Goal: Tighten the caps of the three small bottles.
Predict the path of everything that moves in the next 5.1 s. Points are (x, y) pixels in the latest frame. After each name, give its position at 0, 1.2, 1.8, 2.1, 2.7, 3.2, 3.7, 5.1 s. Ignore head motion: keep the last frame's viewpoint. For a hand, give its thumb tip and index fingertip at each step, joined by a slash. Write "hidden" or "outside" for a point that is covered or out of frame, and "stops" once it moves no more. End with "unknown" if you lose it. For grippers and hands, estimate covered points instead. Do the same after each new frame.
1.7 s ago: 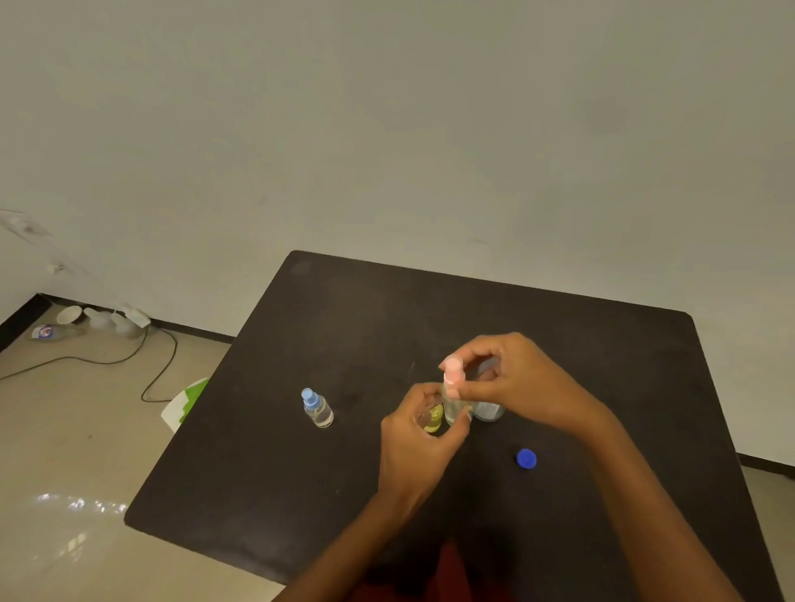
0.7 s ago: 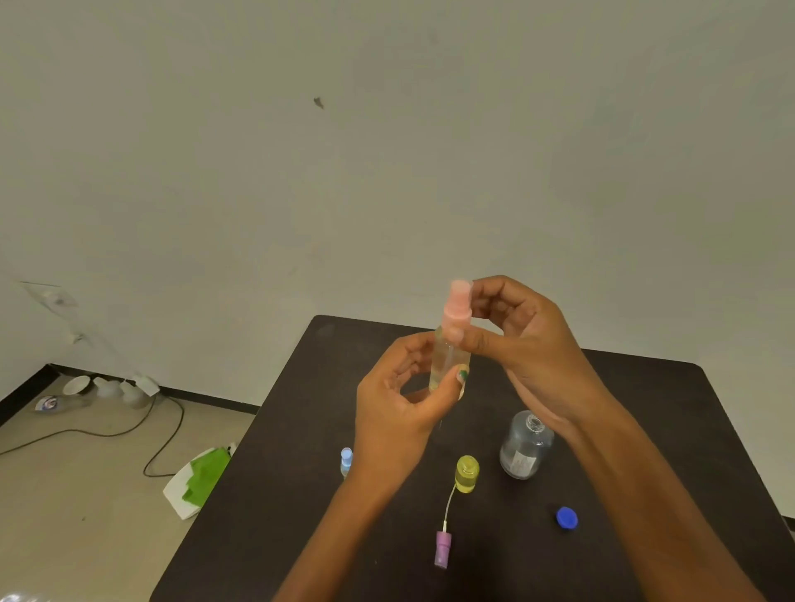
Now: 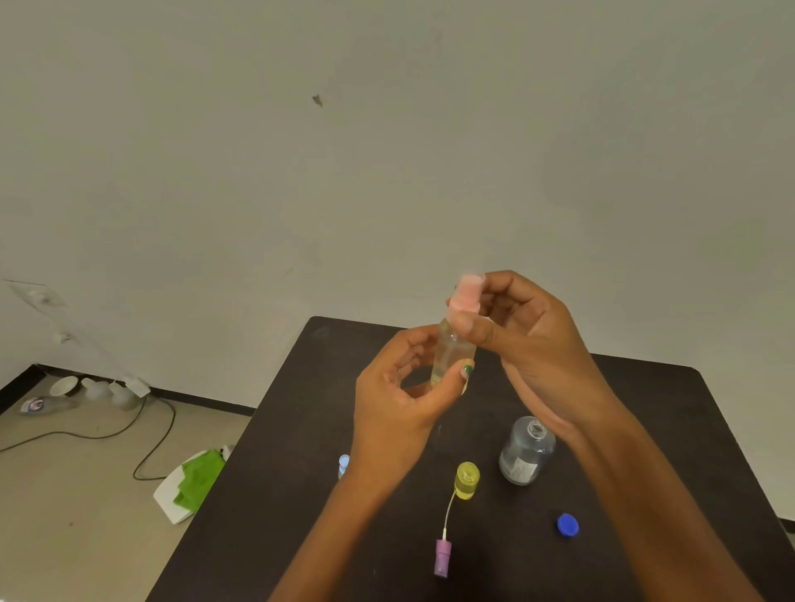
small clear spray bottle with pink cap: (457, 335) (455, 337) (461, 337) (461, 339) (454, 341) (448, 346) (432, 419) (438, 473)
left hand: (466, 364)/(453, 329) (474, 365)/(453, 330) (473, 369)/(455, 334) (475, 368)/(457, 334) (471, 365)/(450, 335) (468, 368)/(448, 343) (447, 435)/(440, 406) (429, 512)/(427, 461)
right hand: (449, 322)/(456, 290) (460, 328)/(440, 290) (457, 321)/(448, 284) (462, 322)/(446, 291) (453, 325)/(449, 298) (443, 327)/(441, 300) (435, 407)/(429, 387) (440, 563)/(434, 530)

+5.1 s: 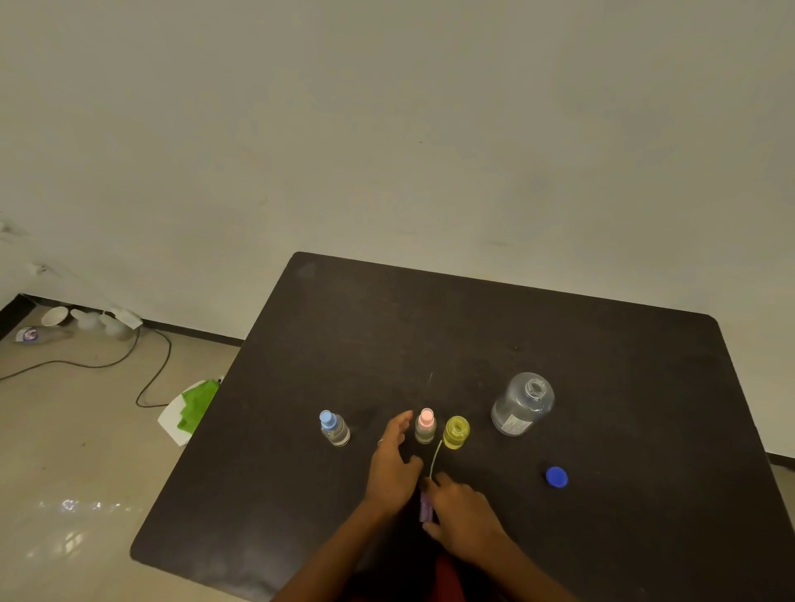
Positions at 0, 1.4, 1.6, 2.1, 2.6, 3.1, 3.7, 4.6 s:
small yellow bottle: (456, 432) (456, 432) (456, 432) (455, 436) (470, 447) (486, 424) (446, 412) (179, 465)
purple spray cap with tube: (426, 505) (465, 439) (463, 427) (463, 428) (480, 430) (514, 395) (442, 389) hidden
left hand: (413, 465)/(412, 415) (479, 476)/(458, 432) (483, 466)/(447, 428) (476, 451)/(440, 417) (482, 443)/(468, 427) (503, 429)/(498, 392) (475, 398)/(488, 360) (269, 428)/(310, 372)
right hand: (422, 515)/(417, 481) (465, 444)/(459, 426) (461, 421)/(461, 412) (466, 416)/(467, 416) (474, 429)/(475, 428) (499, 400)/(494, 383) (471, 341)/(434, 284) (203, 363)/(203, 251)

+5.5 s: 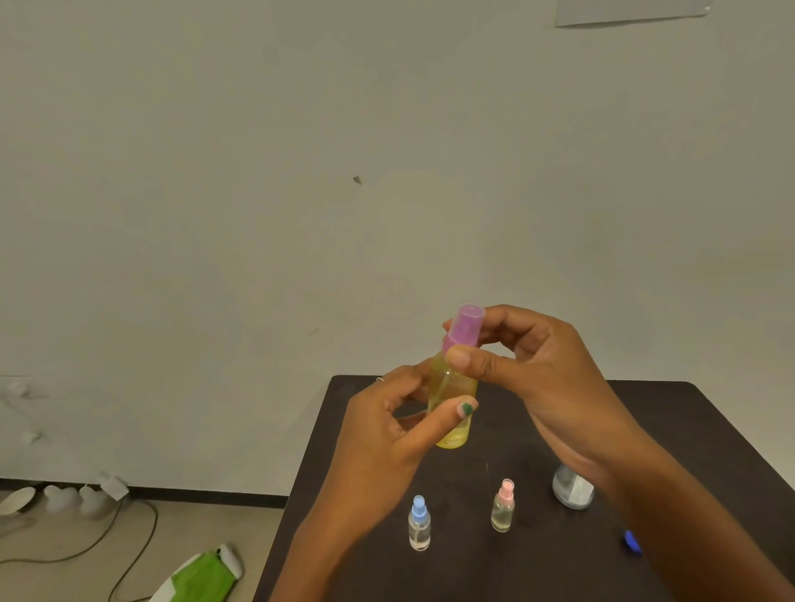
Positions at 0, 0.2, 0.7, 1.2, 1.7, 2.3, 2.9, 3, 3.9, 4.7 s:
small yellow bottle: (452, 401) (449, 407) (438, 404) (434, 408) (430, 406) (434, 404) (436, 403) (440, 404) (442, 405) (444, 399)
purple spray cap with tube: (465, 329) (459, 334) (443, 339) (439, 345) (435, 341) (441, 343) stops
left hand: (469, 398)/(466, 371) (464, 404)/(464, 380) (456, 401)/(448, 379) (446, 407)/(444, 382) (448, 400)/(443, 374) (450, 403)/(446, 374) (454, 400)/(448, 364) (456, 402)/(450, 365) (461, 404)/(451, 369) (454, 402)/(457, 373)
right hand: (450, 363)/(444, 338) (439, 367)/(439, 338) (434, 366)/(424, 339) (439, 363)/(425, 333) (428, 368)/(417, 331) (431, 364)/(417, 327) (441, 366)/(421, 333) (442, 367)/(430, 335) (434, 367)/(427, 337) (438, 361)/(420, 340)

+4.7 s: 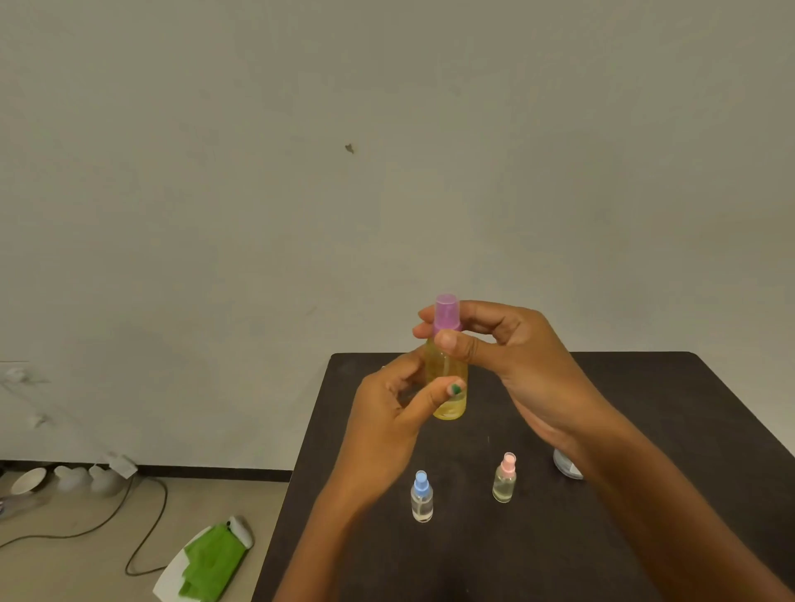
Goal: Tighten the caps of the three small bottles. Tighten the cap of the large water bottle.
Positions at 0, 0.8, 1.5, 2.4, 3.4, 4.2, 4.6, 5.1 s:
small yellow bottle: (447, 377) (493, 402) (569, 505) (578, 509) stops
purple spray cap with tube: (447, 317) (507, 362) (570, 489) (580, 491) stops
large clear water bottle: (566, 464) (566, 464) (566, 464) (566, 464) (566, 449) (571, 444) (592, 411) (601, 403)
dark blue screw cap: (634, 509) (634, 509) (634, 509) hidden (615, 389) (602, 404) (630, 369) (644, 358)
left hand: (458, 380)/(461, 350) (508, 411)/(504, 375) (564, 538)/(541, 509) (565, 506)/(560, 475) (610, 433)/(570, 401) (619, 435)/(584, 406) (646, 398)/(610, 366) (658, 390)/(618, 360)
right hand: (441, 338)/(421, 316) (488, 382)/(483, 359) (563, 510)/(556, 490) (628, 502)/(614, 474) (616, 395)/(609, 378) (602, 413)/(599, 395) (637, 372)/(612, 361) (640, 374)/(615, 343)

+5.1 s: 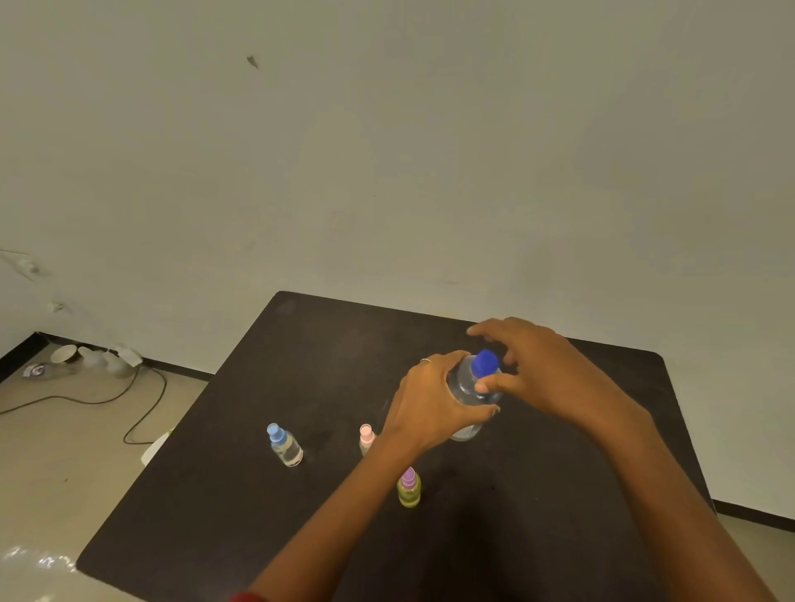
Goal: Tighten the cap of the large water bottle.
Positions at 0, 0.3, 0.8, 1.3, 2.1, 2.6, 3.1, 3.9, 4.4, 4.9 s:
small yellow bottle: (409, 492) (409, 492) (409, 492) (409, 492) (409, 492) (409, 492) (409, 492) (401, 488) (403, 450) (397, 444)
large clear water bottle: (472, 396) (473, 398) (472, 403) (475, 406) (476, 425) (467, 442) stops
dark blue screw cap: (486, 362) (487, 368) (489, 372) (488, 371) (487, 393) (472, 417) stops
small clear spray bottle with light blue cap: (284, 446) (284, 446) (284, 446) (284, 446) (284, 446) (284, 446) (284, 446) (284, 445) (318, 428) (327, 429)
left hand: (497, 400)/(477, 357) (497, 409)/(477, 359) (498, 417)/(476, 365) (498, 414)/(479, 369) (496, 431)/(481, 389) (481, 458)/(470, 413) (456, 464)/(442, 398) (313, 461)/(289, 438) (330, 439)/(324, 417) (336, 444)/(330, 413)
right hand: (471, 380)/(466, 338) (467, 373)/(485, 356) (473, 377)/(486, 358) (475, 384)/(490, 360) (473, 403)/(482, 363) (480, 462)/(480, 421) (483, 458)/(484, 441) (400, 487)/(393, 462) (407, 446)/(400, 424) (388, 444)/(388, 405)

